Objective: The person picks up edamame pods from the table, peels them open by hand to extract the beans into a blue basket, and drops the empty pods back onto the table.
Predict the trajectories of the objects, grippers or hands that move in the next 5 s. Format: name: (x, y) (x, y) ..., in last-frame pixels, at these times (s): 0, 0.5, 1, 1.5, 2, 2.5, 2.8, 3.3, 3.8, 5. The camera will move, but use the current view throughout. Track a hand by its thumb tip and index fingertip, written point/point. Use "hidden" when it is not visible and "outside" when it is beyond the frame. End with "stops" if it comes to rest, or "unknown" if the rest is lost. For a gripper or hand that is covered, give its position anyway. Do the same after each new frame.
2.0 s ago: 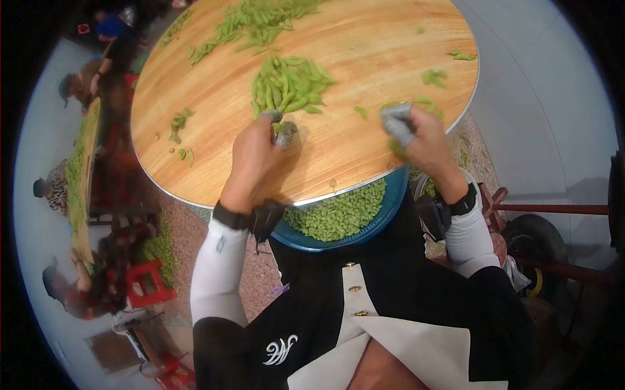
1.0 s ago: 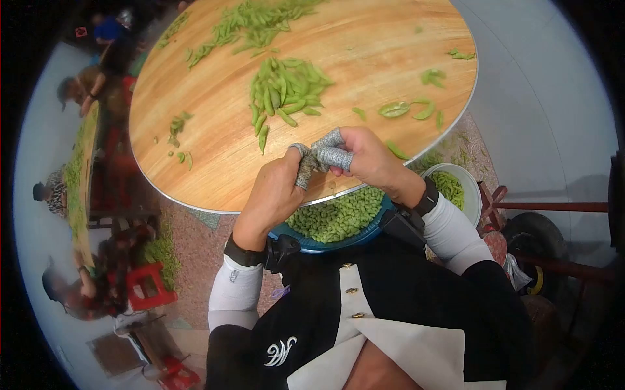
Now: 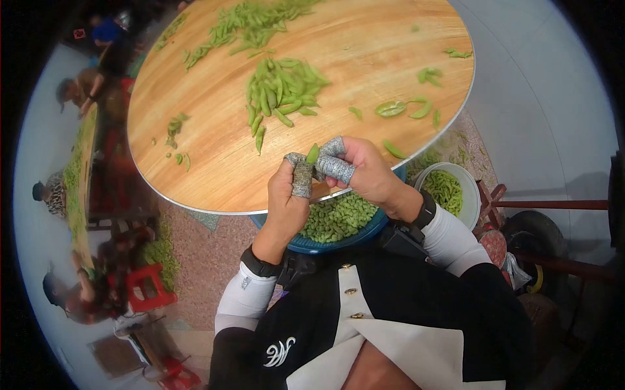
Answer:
green edamame pod: (312, 154) (313, 151) (313, 156) (313, 165) (315, 163) (317, 161) (322, 161) (319, 162) (315, 165) (382, 120)
left hand: (309, 167)/(311, 167) (317, 172)/(305, 152) (296, 152)/(306, 161) (304, 165)/(310, 169) (315, 172)/(316, 172) (305, 168)/(310, 172) (318, 173)/(318, 168) (305, 164)/(315, 172) (311, 173)/(313, 175) (306, 171)/(299, 153)
right hand: (321, 164)/(319, 164) (319, 158)/(317, 159) (319, 162)/(317, 162) (324, 163)/(314, 158) (323, 163)/(320, 162) (329, 163)/(318, 153) (329, 169)/(321, 165) (325, 175)/(324, 170) (330, 177)/(327, 167) (346, 160)/(337, 149)

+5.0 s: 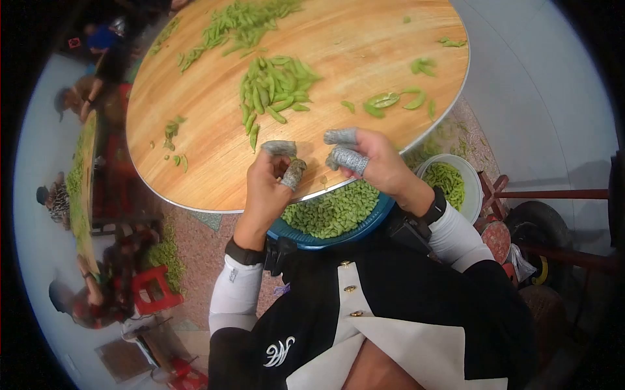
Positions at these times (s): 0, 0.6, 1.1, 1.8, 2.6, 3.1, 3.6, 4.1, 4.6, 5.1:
green edamame pod: hidden (302, 160) (309, 166) (311, 163) (312, 162) (316, 169) (317, 164) (317, 165) (319, 172) (320, 157)
left hand: (299, 167)/(291, 149) (300, 172)/(305, 167) (311, 176)/(314, 174) (312, 172)/(312, 177) (318, 175)/(306, 163) (303, 173)/(314, 178) (310, 169)/(313, 173) (309, 181)/(317, 175) (316, 185)/(318, 186) (311, 172)/(306, 158)
right hand: (336, 154)/(328, 144) (316, 164)/(313, 166) (320, 161)/(319, 165) (323, 163)/(318, 165) (322, 156)/(319, 157) (327, 169)/(323, 166) (326, 166)/(322, 163) (328, 166)/(321, 161) (326, 171)/(322, 168) (326, 155)/(324, 155)

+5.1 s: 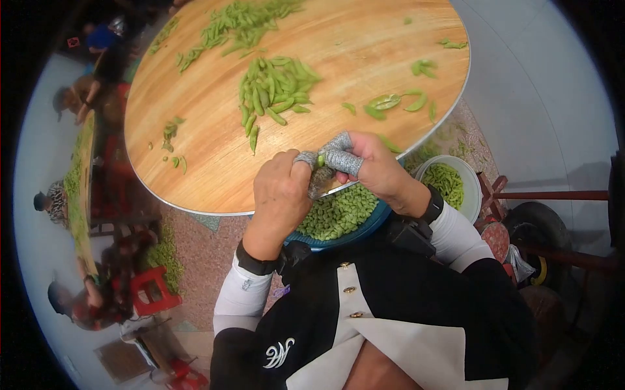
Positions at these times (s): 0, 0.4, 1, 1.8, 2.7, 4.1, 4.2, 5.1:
green edamame pod: (321, 160) (317, 157) (314, 175) (300, 164) hidden (318, 148) (313, 151) (316, 156)
left hand: (312, 175)/(307, 161) (313, 168)/(310, 158) (303, 163)/(307, 160) (278, 159)/(280, 155) (312, 172)/(307, 161) (313, 167)/(313, 154) (315, 165)/(315, 156) (311, 171)/(308, 164)
right hand: (327, 158)/(326, 159) (329, 165)/(327, 165) (329, 169)/(324, 168) (340, 154)/(337, 153) (333, 178)/(328, 167) (324, 154)/(317, 153) (321, 159)/(311, 154) (326, 164)/(323, 166)

